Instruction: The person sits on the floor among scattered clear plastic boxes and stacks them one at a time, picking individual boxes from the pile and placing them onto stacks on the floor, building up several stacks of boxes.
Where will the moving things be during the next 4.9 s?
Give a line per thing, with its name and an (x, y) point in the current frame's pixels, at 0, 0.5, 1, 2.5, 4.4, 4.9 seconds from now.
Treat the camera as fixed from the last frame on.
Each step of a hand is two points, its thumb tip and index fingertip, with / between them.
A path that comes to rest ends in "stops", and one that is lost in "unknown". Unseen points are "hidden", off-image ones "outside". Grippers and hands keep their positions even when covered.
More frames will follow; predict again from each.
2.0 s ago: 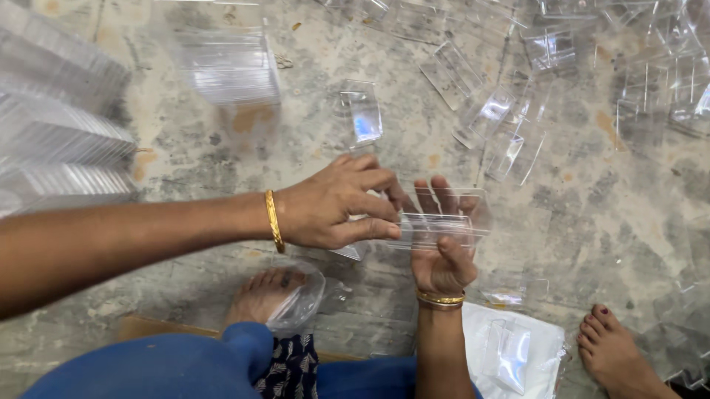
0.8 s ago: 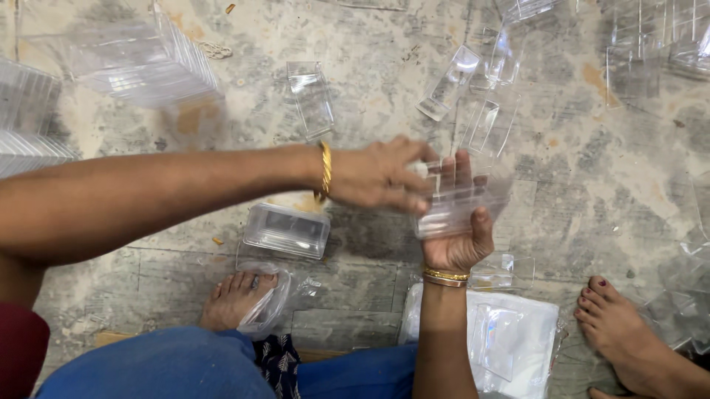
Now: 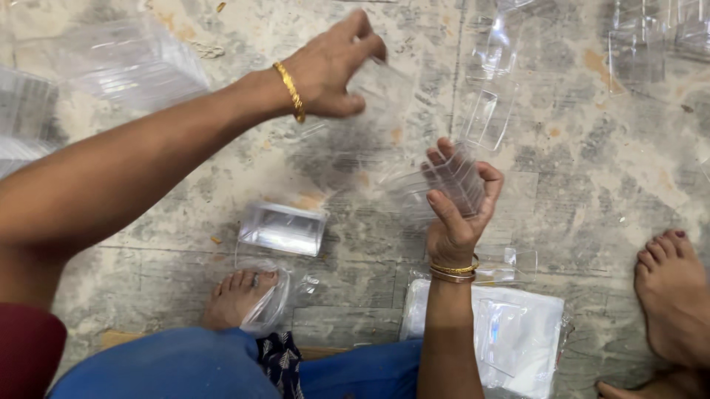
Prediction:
stack of clear plastic boxes: (442, 191) (406, 198) (446, 193) (462, 184) (395, 191) (395, 191)
clear plastic box: (379, 98) (386, 175) hidden hidden hidden hidden
clear plastic box: (487, 120) (487, 120) (487, 120) (428, 134) hidden hidden
left hand: (354, 99)/(380, 56) (373, 172)/(466, 89) (423, 270)/(469, 127) (434, 119)/(418, 126) (458, 72)/outside (436, 72)/(447, 39)
right hand: (431, 193)/(473, 163) (403, 214)/(448, 175) (476, 218)/(486, 163) (488, 183)/(480, 153) (483, 179)/(490, 165) (490, 169)/(499, 162)

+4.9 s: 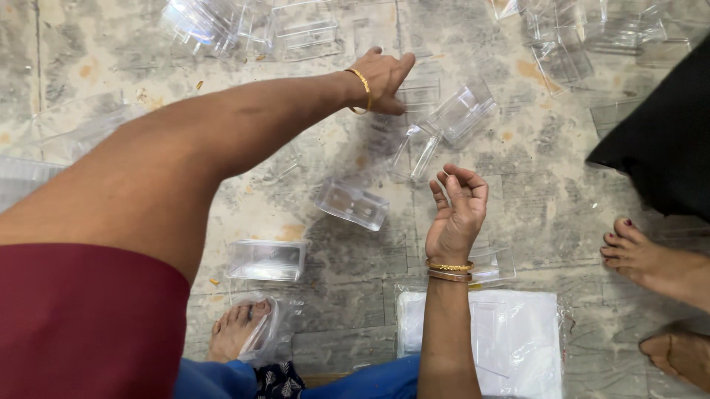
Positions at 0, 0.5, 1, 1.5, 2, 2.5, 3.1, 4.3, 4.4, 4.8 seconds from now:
stack of clear plastic boxes: hidden (472, 193) (471, 183) (482, 179) (489, 193) (504, 193) (435, 187) (350, 211) (347, 218) (301, 222)
left hand: (396, 101)/(401, 72) (492, 157)/(504, 127) (474, 122)/(456, 110) (464, 165)/(467, 162) (480, 174)/(493, 162) (391, 214)/(421, 188) (381, 180)/(401, 168) (303, 204)/(319, 204) (298, 213)/(313, 201) (283, 262)/(280, 222)
right hand: (455, 177)/(464, 170) (489, 190)/(496, 176) (485, 191)/(502, 171) (492, 191)/(494, 165) (503, 199)/(502, 160) (557, 169)/(554, 131) (449, 197)/(462, 160) (355, 218)/(364, 181) (351, 229)/(361, 186) (299, 257)/(326, 195)

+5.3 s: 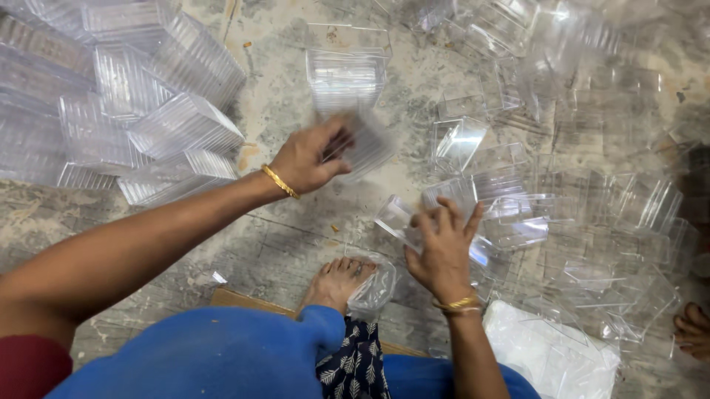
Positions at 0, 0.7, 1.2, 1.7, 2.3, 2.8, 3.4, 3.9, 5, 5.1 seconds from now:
stack of clear plastic boxes: (534, 222) (534, 222) (534, 222) (534, 222) (534, 222) (464, 247) (487, 241) (354, 221) (386, 243) (386, 243)
short stack of clear plastic boxes: (402, 222) (404, 254) (390, 262) (334, 204) hidden hidden hidden hidden hidden hidden
stack of clear plastic boxes: (357, 142) (378, 192) (374, 219) (330, 194) hidden hidden hidden hidden hidden hidden
stack of clear plastic boxes: hidden hidden hidden hidden hidden hidden (497, 193) (490, 192) (541, 205) (559, 214)
left hand: (348, 170)/(347, 142) (365, 199)/(376, 169) (366, 218)/(377, 195) (349, 149)/(354, 143) (396, 140)/(399, 130) (423, 159)/(452, 153) (424, 223)/(441, 175) (297, 193)/(333, 184) (417, 169)/(419, 158) (444, 171)/(435, 159)
right hand: (410, 245)/(415, 217) (419, 247)/(451, 187) (409, 243)/(418, 192) (333, 190)/(356, 169) (336, 237)/(363, 188) (412, 249)/(496, 210) (396, 227)/(453, 215) (448, 204)/(499, 185) (541, 225)/(559, 189) (555, 239)/(570, 188)

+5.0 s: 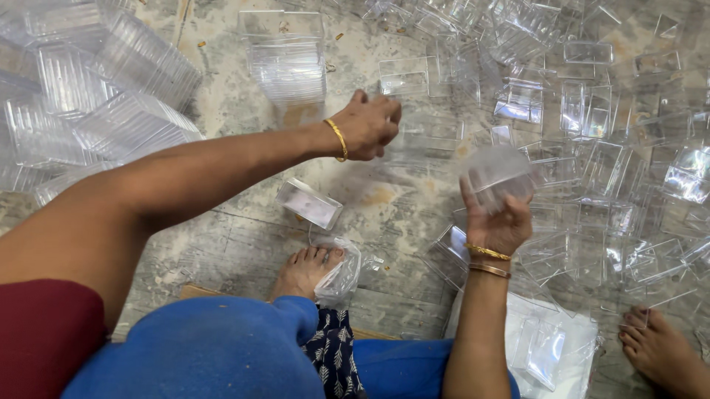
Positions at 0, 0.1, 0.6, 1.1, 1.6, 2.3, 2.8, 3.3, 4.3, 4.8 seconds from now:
stack of clear plastic boxes: (309, 204) (309, 204) (309, 204) (309, 204) (309, 204) (309, 204) (309, 204) (319, 216) (279, 180) (289, 208)
stack of clear plastic boxes: (501, 177) (517, 184) (476, 174) (465, 191) (470, 196) (431, 202) (415, 211) (422, 204) (291, 169) (306, 201)
left hand: (384, 156)/(385, 144) (407, 154)/(398, 142) (432, 166)/(417, 162) (415, 155)/(431, 150) (459, 186)/(455, 178) (398, 209)/(404, 201) (375, 216)/(389, 212) (302, 218)/(340, 192) (280, 135)/(299, 138) (298, 133)/(303, 124)
right hand: (504, 198)/(523, 163) (516, 210)/(531, 160) (454, 222)/(535, 173) (494, 222)/(486, 150) (459, 226)/(484, 156) (450, 217)/(439, 155) (440, 217)/(444, 160) (443, 215)/(459, 158) (312, 207)/(274, 141) (321, 226)/(345, 162)

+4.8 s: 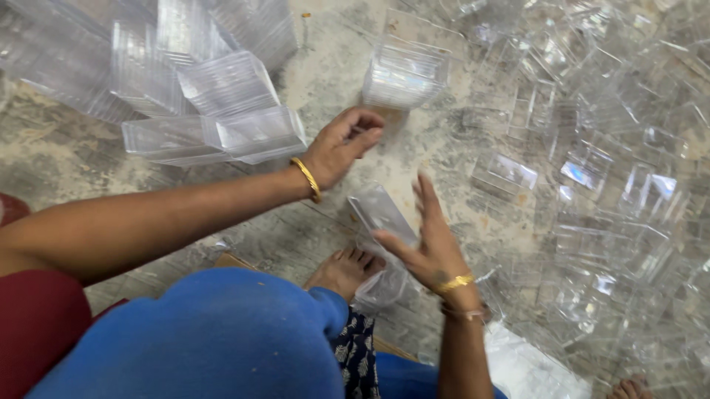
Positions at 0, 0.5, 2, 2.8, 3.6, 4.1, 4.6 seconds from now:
stack of clear plastic boxes: (383, 222) (314, 107) hidden hidden hidden hidden hidden
stack of clear plastic boxes: (379, 211) (314, 93) hidden hidden hidden hidden hidden
stack of clear plastic boxes: hidden hidden (547, 270) (546, 274) (602, 300) (577, 287) (585, 290)
clear plastic box: hidden hidden (466, 112) (513, 248) hidden hidden hidden
left hand: (379, 137)/(381, 127) (422, 202)/(434, 188) (453, 131)/(456, 123) (492, 239)/(492, 240) (532, 192)/(563, 196) (496, 232)/(573, 206) (527, 298)/(600, 229)
right hand: (375, 233)/(414, 178) (312, 127)/(325, 112) (548, 264)/(552, 246) (520, 265)/(536, 240) (595, 310)/(609, 283) (521, 274)/(573, 261) (506, 274)/(556, 253)

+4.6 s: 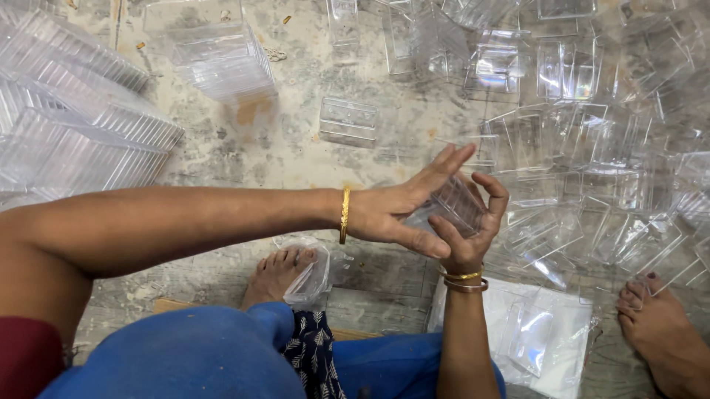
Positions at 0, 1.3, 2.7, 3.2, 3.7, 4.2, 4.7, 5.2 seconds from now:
stack of clear plastic boxes: (446, 208) (435, 193) (319, 186) stops
stack of clear plastic boxes: hidden hidden (458, 177) (432, 171) (428, 176) (446, 188) (434, 193) (425, 195)
clear plastic box: hidden hidden (343, 52) (343, 52) (343, 52) (345, 25) (375, 55) (401, 99)
left hand: (440, 237)/(473, 132) (402, 193)/(389, 185) (392, 21)/(411, 15) (380, 156)/(399, 157) (383, 185)/(397, 183) (380, 66)/(376, 15) (374, 94)/(391, 23) (453, 112)/(438, 49)
right hand: (435, 217)/(482, 174) (454, 202)/(482, 179) (430, 175)/(461, 162) (494, 203)/(451, 142) (443, 196)/(468, 145) (461, 193)/(478, 158) (446, 191)/(465, 169) (445, 196)/(457, 162)

